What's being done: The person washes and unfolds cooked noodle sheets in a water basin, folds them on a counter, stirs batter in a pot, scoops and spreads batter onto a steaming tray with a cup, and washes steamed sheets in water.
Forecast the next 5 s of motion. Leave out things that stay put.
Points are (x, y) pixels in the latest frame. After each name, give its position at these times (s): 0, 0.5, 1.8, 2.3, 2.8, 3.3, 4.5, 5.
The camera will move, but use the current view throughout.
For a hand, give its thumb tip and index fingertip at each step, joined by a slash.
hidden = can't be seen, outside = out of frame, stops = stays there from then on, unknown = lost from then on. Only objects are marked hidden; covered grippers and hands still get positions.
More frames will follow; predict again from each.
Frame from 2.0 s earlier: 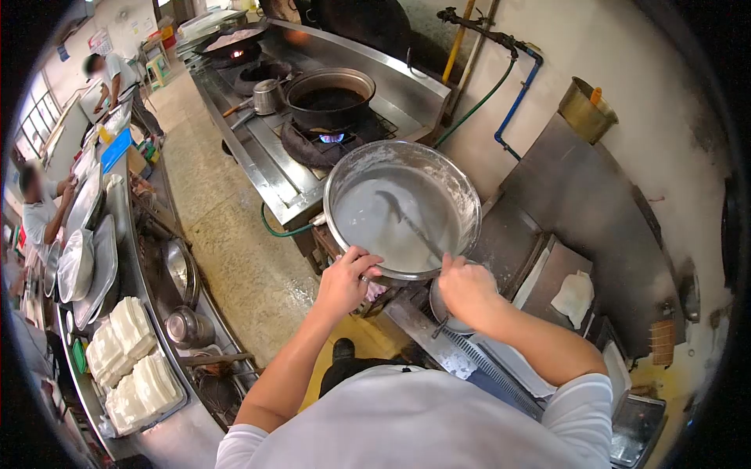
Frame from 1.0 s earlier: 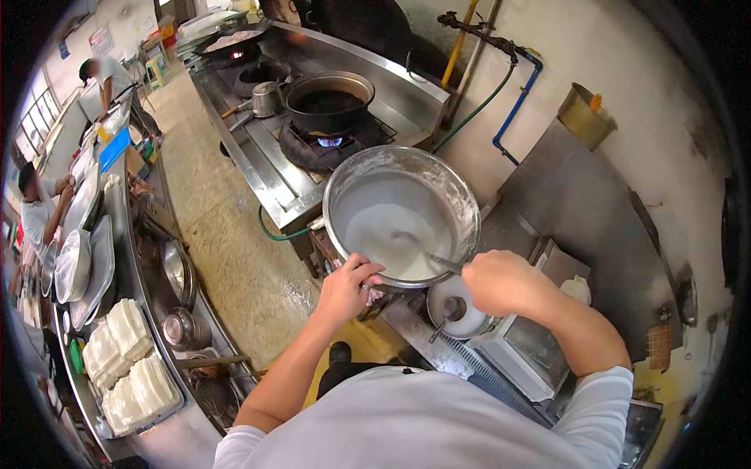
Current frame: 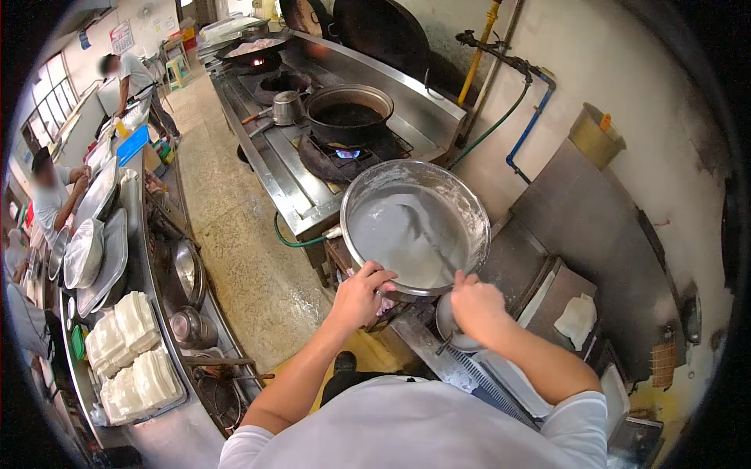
long metal ladle: (433, 244) (418, 263) (429, 276) (432, 258) (439, 242) (428, 264) (456, 289) (456, 289)
left hand: (379, 290)/(393, 277) (377, 295)/(395, 280) (391, 291)/(396, 281) (387, 291)/(396, 280) (389, 289)/(395, 275) (384, 291)/(394, 277) (513, 442)/(522, 428) (532, 414)/(542, 401)
right hand: (464, 304)/(465, 277) (454, 310)/(453, 294) (466, 295)/(467, 298) (467, 323)/(466, 307) (463, 327)/(474, 304) (456, 291)/(466, 273) (521, 456)/(531, 443) (542, 432)/(553, 419)

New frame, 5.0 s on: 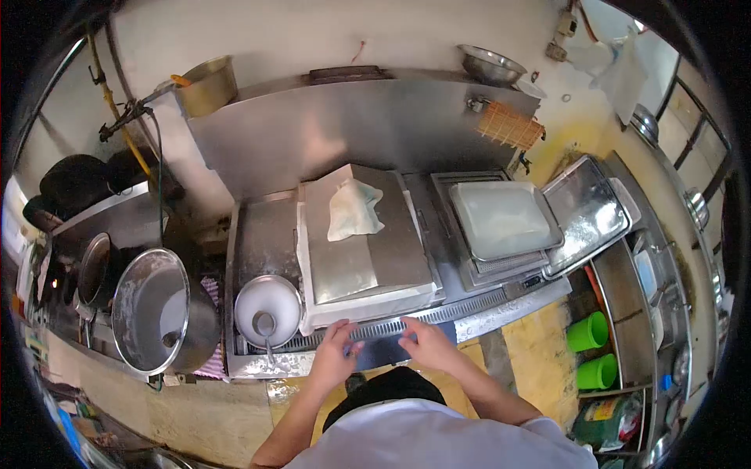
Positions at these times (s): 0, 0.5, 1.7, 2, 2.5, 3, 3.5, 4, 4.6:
steel steamer lid: (361, 240) (355, 241) (254, 268) (202, 410) outside outside outside stops
small white towel: (353, 209) (350, 209) (274, 279) (222, 455) outside outside hidden hidden hidden
left hand: (360, 345)/(356, 326) (338, 353)/(326, 339) (335, 428)/(319, 419) outside outside outside outside outside outside
right hand: (402, 342)/(402, 319) (363, 210)/(377, 208) (305, 299)/(319, 283) outside/(267, 458) outside outside unknown

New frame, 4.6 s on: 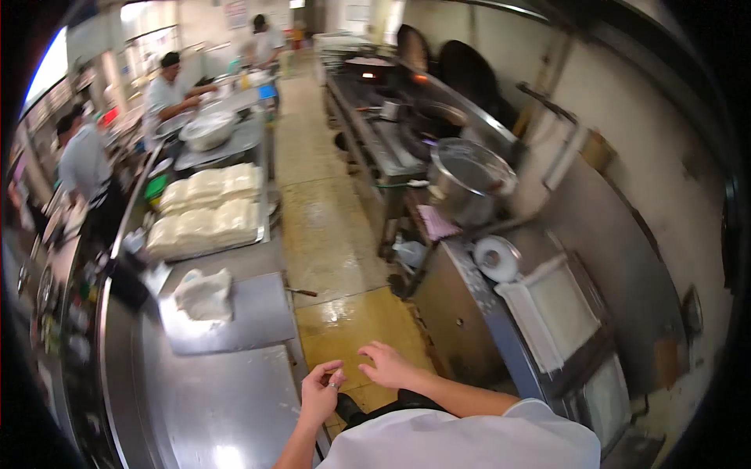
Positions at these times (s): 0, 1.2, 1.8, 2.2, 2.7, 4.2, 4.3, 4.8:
white steaming cloth with noodle sheet: (552, 311) (552, 311) (552, 311) (548, 316) (556, 310) (214, 405) (196, 415) (144, 427)
left hand: (340, 372)/(340, 365) (564, 389)/(564, 384) (566, 297)/(565, 292) (564, 248)/(561, 246) (568, 245)/(570, 244) unknown
right hand: (361, 366)/(362, 352) (582, 394)/(589, 390) (602, 346)/(602, 348) (600, 321)/(602, 321) (608, 322)/(610, 323) (239, 300)/(237, 288) (133, 308)/(132, 300) (80, 330)/(81, 327)

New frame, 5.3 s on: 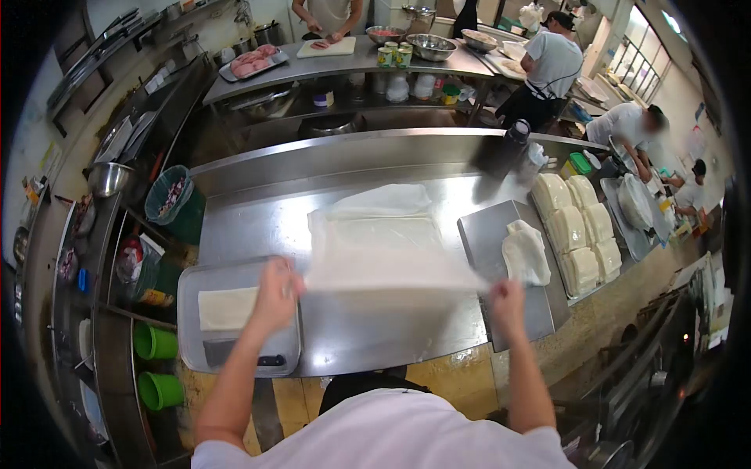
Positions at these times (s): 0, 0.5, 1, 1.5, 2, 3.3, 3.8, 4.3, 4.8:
white steaming cloth with noodle sheet: (381, 249) (384, 265) (377, 260) (378, 264) (378, 263) (379, 276) (375, 279) (384, 283) (387, 281)
left hand: (299, 288)/(297, 286) (309, 255)/(302, 257) (315, 202)/(310, 203) (346, 224)/(344, 213) (364, 234)/(358, 218) (325, 259)/(323, 247) (326, 229)/(313, 212) (337, 227)/(322, 208) (334, 265)/(336, 253)
right hand: (497, 291)/(496, 292) (472, 314)/(473, 311) (441, 269)/(444, 263) (394, 205)/(407, 198) (388, 226)/(398, 215) (391, 223)/(400, 200) (376, 204)/(391, 184) (401, 226)/(412, 208) (430, 202)/(452, 186)

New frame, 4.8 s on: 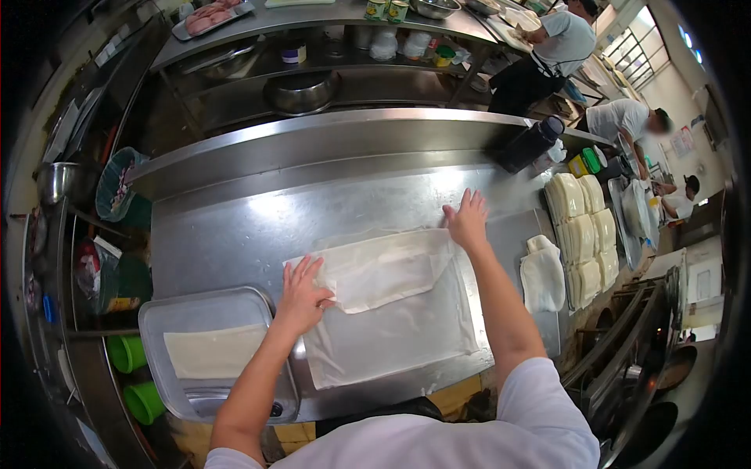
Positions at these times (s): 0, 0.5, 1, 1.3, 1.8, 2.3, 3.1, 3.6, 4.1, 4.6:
white steaming cloth with noodle sheet: (387, 303) (384, 308) (387, 311) (385, 311) (390, 342) (403, 352) (403, 352) (403, 352) hidden hidden
left hand: (328, 306)/(329, 289) (329, 291)/(324, 288) (331, 294)/(325, 291) (332, 289)/(326, 287) (391, 419)/(390, 404) outside unknown
right hand: (444, 210)/(471, 190) (429, 279)/(427, 258) (430, 250)/(445, 225) (433, 270)/(435, 252) (456, 399)/(453, 379) (501, 431)/(515, 417) outside outside outside outside

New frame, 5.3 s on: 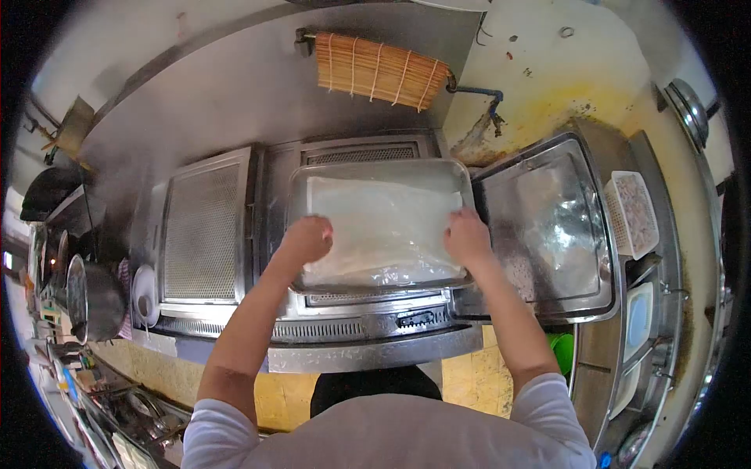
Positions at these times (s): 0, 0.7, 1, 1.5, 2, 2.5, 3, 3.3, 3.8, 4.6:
wet white steaming cloth: (383, 231) (382, 235) (384, 235) (373, 251) (366, 251) (372, 252) (382, 250) (384, 253) (382, 228) (74, 288)
left hand: (326, 238)/(327, 235) (322, 194)/(319, 188) (306, 203)/(306, 196) (326, 228)/(326, 219) (323, 226)/(322, 220) (310, 236)/(314, 232) (312, 241)/(315, 238) (300, 226)/(298, 225) (215, 213)/(225, 192) unknown
right hand: (452, 230)/(453, 222) (459, 206)/(461, 206) (471, 204)/(469, 204) (372, 224)/(371, 216) (334, 220)/(335, 220) (429, 225)/(429, 222) (453, 229)/(455, 229) (469, 231)/(470, 227) (543, 172)/(538, 172) unknown

